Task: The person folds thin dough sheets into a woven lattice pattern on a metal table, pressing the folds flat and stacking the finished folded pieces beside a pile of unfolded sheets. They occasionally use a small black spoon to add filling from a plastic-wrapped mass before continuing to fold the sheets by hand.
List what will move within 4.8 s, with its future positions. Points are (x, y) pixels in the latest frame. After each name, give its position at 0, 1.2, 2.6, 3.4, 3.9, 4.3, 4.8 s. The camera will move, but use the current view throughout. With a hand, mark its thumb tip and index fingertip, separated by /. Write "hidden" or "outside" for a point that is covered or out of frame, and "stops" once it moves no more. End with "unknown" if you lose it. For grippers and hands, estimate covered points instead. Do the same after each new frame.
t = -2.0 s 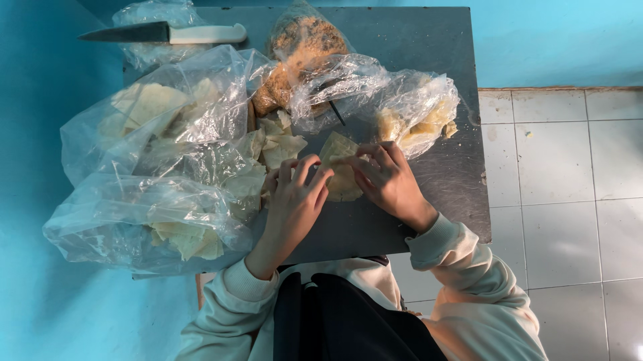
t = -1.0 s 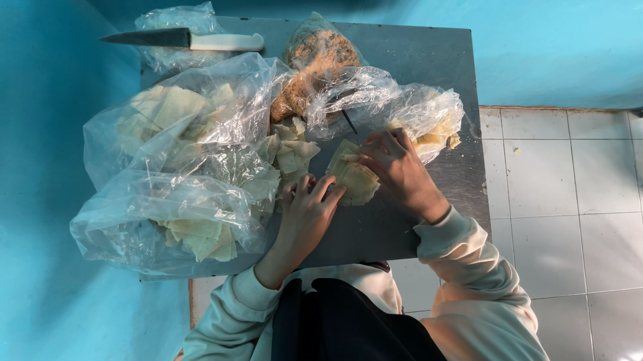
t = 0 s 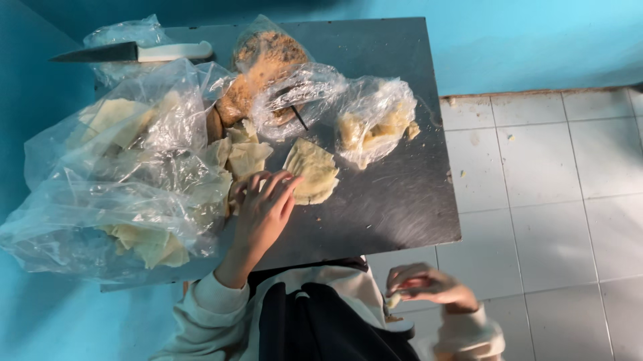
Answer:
layered stack of thin dough sheets: (310, 172) (329, 158) (319, 170) (305, 172) (303, 161) stops
left hand: (292, 196)/(300, 178) (311, 176)/(322, 160) (297, 194)/(306, 180) (286, 206)/(291, 195) (289, 189)/(289, 180) (287, 187)/(290, 172) (282, 196)/(294, 177)
right hand: (407, 305)/(391, 296) (359, 169)/(358, 162) (374, 238)/(371, 227) (324, 210)/(319, 188) (329, 182)/(320, 168) (327, 180)/(320, 166) (326, 190)/(320, 177)

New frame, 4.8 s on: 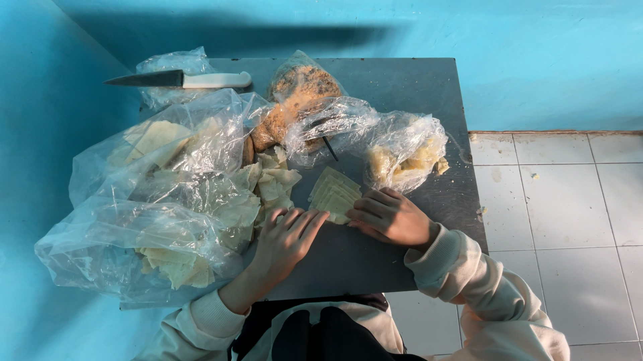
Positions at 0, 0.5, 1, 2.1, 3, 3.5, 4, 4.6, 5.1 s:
small black spoon: (329, 146) (329, 146) (329, 146) (329, 146) (329, 146) (329, 146) (329, 146) (329, 146) (324, 122)
left hand: (310, 229)/(324, 210) (309, 235)/(321, 221) (310, 232)/(320, 219) (314, 234)/(323, 221) (323, 236)/(335, 214) (323, 234)/(334, 215) (323, 234)/(336, 214) (310, 239)/(322, 226) (307, 238)/(321, 226)
right hand: (355, 225)/(350, 212) (369, 223)/(368, 202) (408, 181)/(407, 162) (404, 181)/(408, 164) (352, 234)/(341, 200) (348, 235)/(344, 198) (356, 220)/(358, 190) (334, 163)/(326, 147) (313, 125)/(314, 115)

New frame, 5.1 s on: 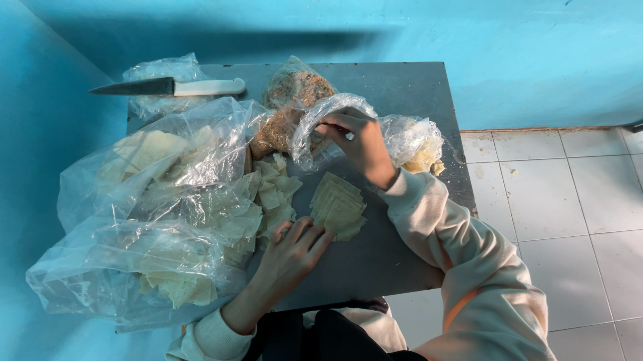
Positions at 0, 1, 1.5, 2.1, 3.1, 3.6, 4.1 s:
small black spoon: (323, 126) (323, 144) (349, 153) (364, 216) (364, 222) (365, 225) (374, 232)
left hand: (315, 245)/(329, 232) (315, 246)/(326, 230) (311, 242)/(322, 226) (323, 240)/(329, 228) (329, 242)/(337, 231) stops
right hand: (318, 130)/(319, 120) (333, 150)/(326, 139) (370, 160)/(364, 151) (395, 211)/(384, 210) (392, 229)/(385, 227) (392, 236)/(386, 234) (411, 233)/(401, 234)

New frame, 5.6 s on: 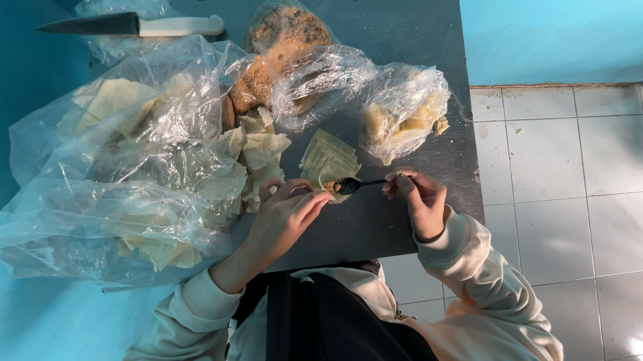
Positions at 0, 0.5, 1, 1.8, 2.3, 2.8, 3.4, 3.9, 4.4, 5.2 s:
small black spoon: (364, 183) (348, 105) (315, 82) (330, 82) (319, 90) (322, 88) (322, 89) (362, 124) (360, 172) (360, 174)
left hand: (325, 205)/(330, 195) (309, 211)/(321, 196) (301, 207)/(316, 186) (299, 205)/(310, 188) (302, 205)/(313, 191) (306, 205)/(313, 191) (307, 204)/(314, 191) (309, 203)/(314, 193) (323, 198)/(318, 193) (323, 199)/(318, 194)
right hand: (404, 178)/(393, 178) (381, 115)/(374, 107) (333, 95)/(327, 82) (362, 77)/(353, 75) (339, 90)/(333, 83) (345, 82)/(336, 77) (342, 82)/(331, 79) (398, 120)/(385, 119) (396, 170)/(383, 165) (394, 170)/(381, 166)

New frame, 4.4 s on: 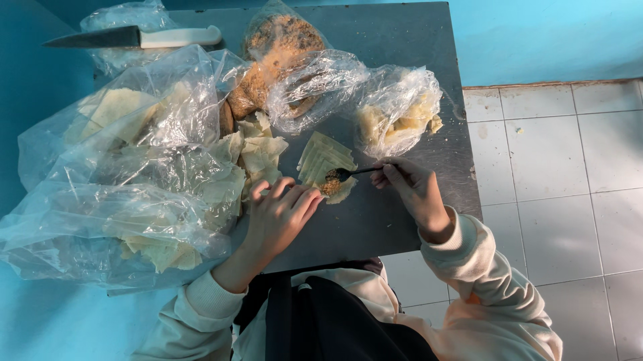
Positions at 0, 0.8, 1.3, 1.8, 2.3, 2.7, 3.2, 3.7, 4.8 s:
small black spoon: (356, 171) (355, 174) (316, 100) (324, 108) stops
left hand: (319, 197)/(314, 192) (319, 198)/(314, 194) (302, 203)/(314, 187) (304, 199)/(312, 187) (314, 200)/(325, 188) (319, 201)/(330, 186) (315, 203)/(326, 190) (313, 203)/(325, 189) (331, 203)/(323, 196)
right hand: (390, 168)/(378, 165) (388, 169)/(376, 165) (335, 105)/(328, 94) (343, 144)/(341, 116) (356, 190)/(362, 176) (350, 191)/(355, 178) (340, 204)/(344, 187) (341, 206)/(337, 192) (344, 199)/(341, 188)

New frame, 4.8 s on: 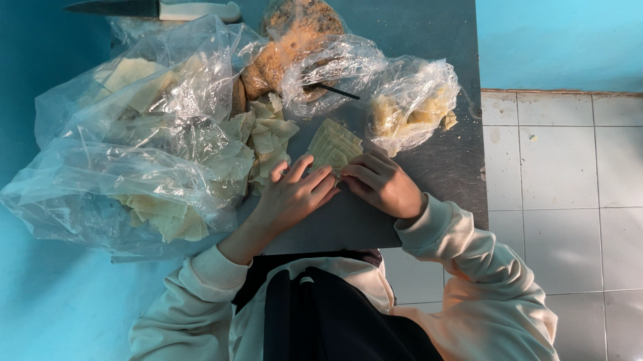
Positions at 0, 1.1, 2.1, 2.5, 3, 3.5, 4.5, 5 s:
right hand: (348, 184)/(345, 172) (348, 183)/(347, 170) (361, 178)/(345, 165) (355, 177)/(347, 167) (351, 183)/(345, 171) stops

